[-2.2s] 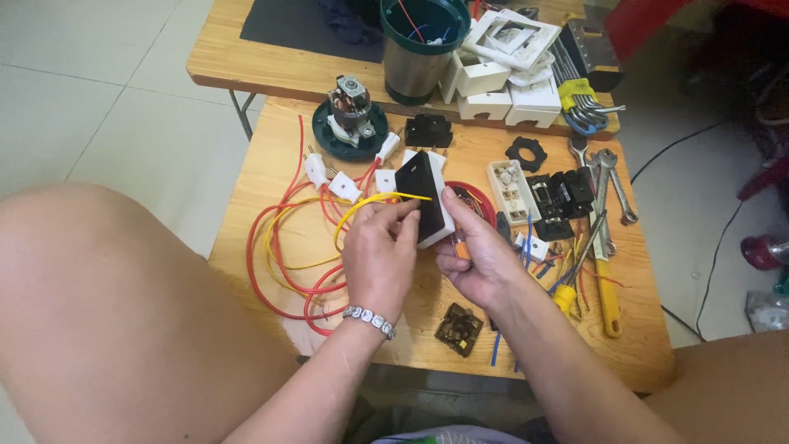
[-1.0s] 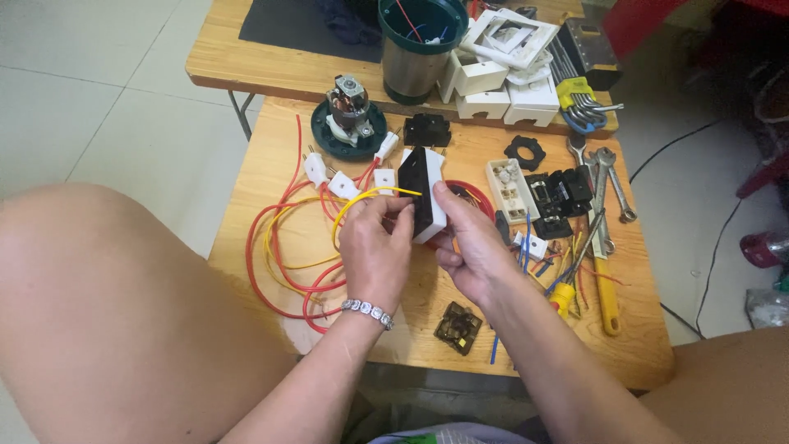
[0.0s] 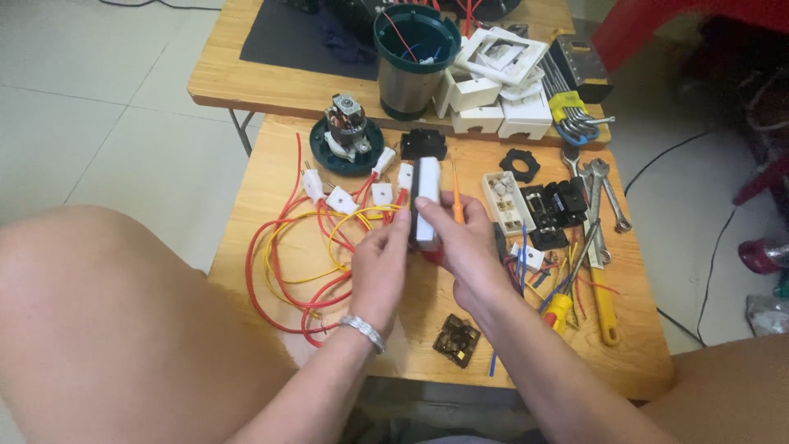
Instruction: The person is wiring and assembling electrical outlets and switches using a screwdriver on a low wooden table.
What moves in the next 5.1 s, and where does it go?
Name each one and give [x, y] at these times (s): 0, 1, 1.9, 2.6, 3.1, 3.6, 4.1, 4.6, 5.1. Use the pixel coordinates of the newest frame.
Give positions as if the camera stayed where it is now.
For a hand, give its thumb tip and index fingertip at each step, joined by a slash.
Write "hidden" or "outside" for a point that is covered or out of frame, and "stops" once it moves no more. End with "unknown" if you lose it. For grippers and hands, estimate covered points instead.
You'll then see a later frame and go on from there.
white three-socket outlet with black base: [425, 201] [409, 187] [408, 202] [420, 206] stops
small orange screwdriver: [457, 207] [447, 212] [443, 236] [439, 236] [439, 236] [444, 235] [446, 239] [457, 257] [447, 242]
yellow two-core wire: [335, 227] [333, 225] [303, 242] stops
left hand: [409, 217]/[420, 234] [426, 218]/[378, 194] [395, 198]/[380, 175] [407, 205]/[391, 181] [410, 208]/[393, 182] [421, 223]/[402, 179] [419, 224]/[404, 181] [421, 226]/[405, 184] [419, 221]/[394, 181]
right hand: [413, 193]/[436, 193] [411, 226]/[433, 196] [451, 257]/[446, 230] [453, 256]/[450, 237] [454, 256]/[451, 239] [464, 245]/[449, 242] [465, 247]/[452, 266] [460, 240]/[448, 253] [452, 260]/[451, 251]

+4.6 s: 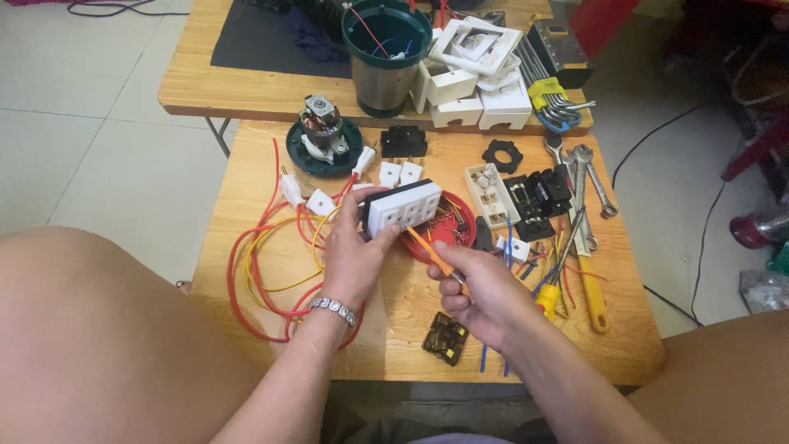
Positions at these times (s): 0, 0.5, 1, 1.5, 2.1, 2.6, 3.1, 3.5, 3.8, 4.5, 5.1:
small orange screwdriver: [436, 258] [427, 243] [462, 216] [463, 203] [460, 207] [460, 215] [422, 240] [420, 240] [423, 241] [424, 248] [436, 257]
left hand: [400, 229]/[382, 187] [397, 224]/[371, 185] [393, 216]/[359, 190] [407, 214]/[386, 205] [409, 223]/[395, 219] [408, 226]/[392, 216] [399, 231]/[378, 219] [401, 232]/[379, 218] stops
right hand: [439, 241]/[428, 254] [432, 261]/[432, 252] [450, 229]/[461, 223] [435, 196]/[440, 210] [432, 200]/[436, 213] [428, 202]/[433, 214] [437, 259]/[431, 239] [439, 258]/[431, 242] [444, 254]/[431, 245] [439, 255]/[428, 257] [439, 249]/[428, 253]

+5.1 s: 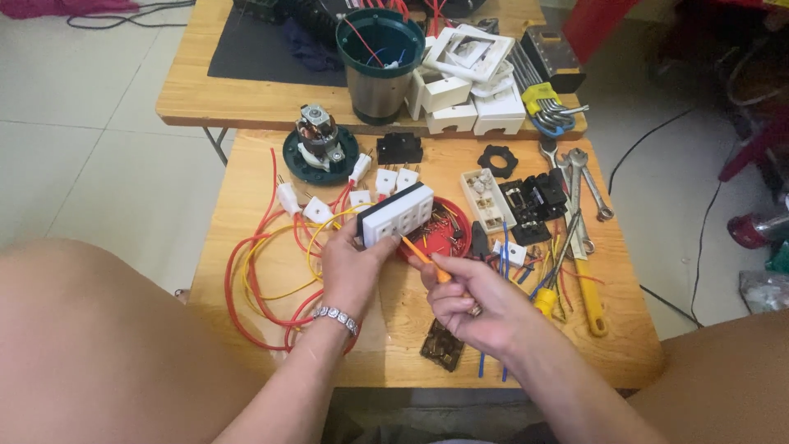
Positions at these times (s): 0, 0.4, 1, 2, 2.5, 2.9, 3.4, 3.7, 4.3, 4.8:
small orange screwdriver: [432, 264] [418, 252] [420, 260] [428, 260] [430, 263] [435, 260] [436, 264] [421, 250] [429, 254] [428, 254]
right hand: [434, 256]/[424, 259] [426, 266]/[421, 257] [429, 257]/[421, 262] [435, 260]/[426, 260] [434, 255]/[416, 259] [432, 272]/[430, 253] [438, 252]/[428, 261] [435, 265]/[427, 260] [430, 271]/[427, 247] [438, 253]/[425, 249]

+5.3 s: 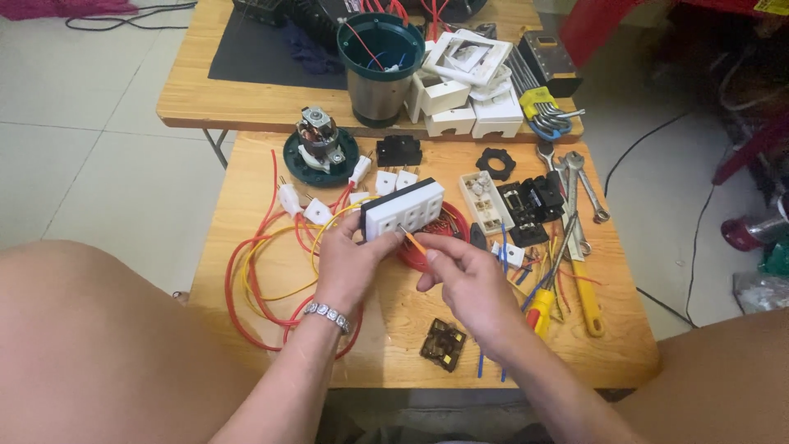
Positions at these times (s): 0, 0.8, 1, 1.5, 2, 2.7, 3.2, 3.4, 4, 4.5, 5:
white three-socket outlet with black base: [402, 208] [401, 207] [401, 206] [403, 206] [385, 202] [429, 207] [451, 221] [434, 225] [356, 239] [380, 210] [386, 210]
small orange screwdriver: [420, 247] [418, 246] [419, 247] [445, 263] [467, 217] [452, 263] [476, 281] [459, 279] [393, 247] [403, 233] [453, 247]
yellow two-core wire: [277, 263] [277, 263] [277, 263] [277, 263] [277, 263] [331, 244] [343, 249] [349, 243] [247, 267] [338, 243] [324, 258]
left hand: [404, 239]/[386, 217] [399, 237]/[383, 213] [399, 236]/[381, 213] [400, 233]/[382, 210] [377, 211]/[374, 218] [439, 271]/[419, 222] [331, 211]/[335, 214] [350, 225]/[344, 245] [330, 219]/[327, 202] [323, 242]/[328, 234] [254, 238]/[256, 214]
right hand: [435, 257]/[422, 240] [420, 263]/[421, 240] [422, 256]/[419, 237] [443, 242]/[431, 246] [440, 208]/[441, 212] [422, 203]/[422, 209] [455, 210]/[448, 227] [423, 228]/[435, 224] [367, 273]/[392, 230] [378, 248]/[407, 197] [434, 265]/[441, 237]

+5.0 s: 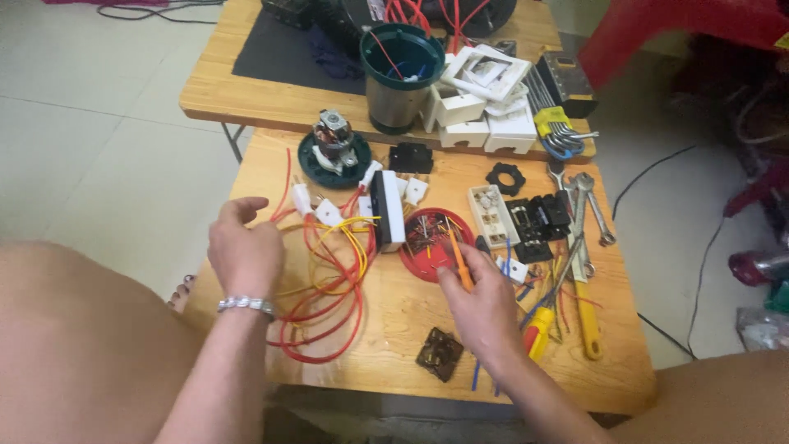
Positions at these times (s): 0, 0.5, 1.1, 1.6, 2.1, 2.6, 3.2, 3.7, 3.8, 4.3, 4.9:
small orange screwdriver: [459, 258] [473, 274] [478, 269] [491, 267] [500, 255] [498, 251] [504, 250] [483, 254] [483, 250] [486, 259] [576, 224]
yellow two-core wire: [335, 257] [335, 257] [313, 260] [332, 255] [379, 262] [370, 262] [360, 258] stops
black outlet base with metal contacts: [528, 231] [528, 231] [528, 231] [528, 231] [528, 231] [528, 231] [528, 231] [528, 231] [528, 231] [528, 231] [541, 218]
left hand: [262, 234]/[266, 210] [274, 297]/[280, 285] [250, 275]/[234, 256] [271, 225]/[250, 211] [415, 272]/[420, 248] [414, 273]/[410, 258] [416, 271]/[418, 269] [408, 269]/[413, 269] [406, 266]/[412, 269] [412, 288]/[413, 288] [421, 275]/[422, 269]
right hand: [439, 275]/[448, 247] [459, 285]/[457, 261] [464, 283]/[462, 258] [466, 275]/[466, 255] [469, 251]/[461, 243] [463, 250]/[469, 247] [461, 260]/[466, 239] [459, 265]/[454, 272] [462, 257]/[456, 276] [455, 277]/[455, 270] [542, 247]/[570, 247]

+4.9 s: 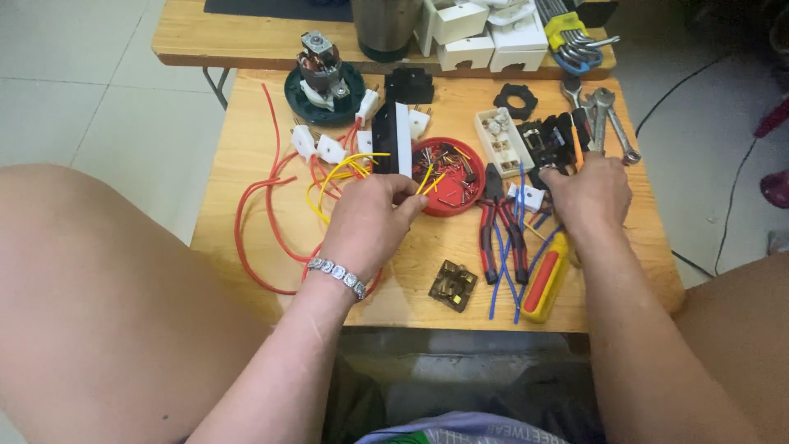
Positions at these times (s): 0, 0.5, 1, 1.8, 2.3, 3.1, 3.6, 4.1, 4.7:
small orange screwdriver: [578, 150] [609, 146] [529, 170] [480, 220] [472, 226] [494, 180] [494, 181] [488, 177] [449, 193]
yellow two-core wire: [345, 176] [345, 177] [345, 173] [334, 181] [330, 186] [334, 187] [339, 180] [335, 180] [327, 198]
black outlet base with metal contacts: [541, 150] [557, 142] [450, 138] [451, 155] [438, 163] [433, 154] [425, 154] [416, 163] [387, 144]
left hand: [417, 204]/[419, 201] [423, 193]/[420, 190] [403, 155]/[418, 156] [426, 178]/[423, 166] [420, 174]/[421, 171] [421, 172]/[432, 178] [423, 162]/[423, 169] [417, 176]/[409, 179] [397, 169]/[375, 157]
right hand: [544, 179]/[573, 177] [569, 156]/[586, 178] [470, 174]/[490, 166] [480, 172]/[460, 189] [468, 177]/[453, 196] [455, 179]/[452, 186] [443, 186]/[456, 181] [449, 183]/[456, 165] [461, 197]/[451, 181]

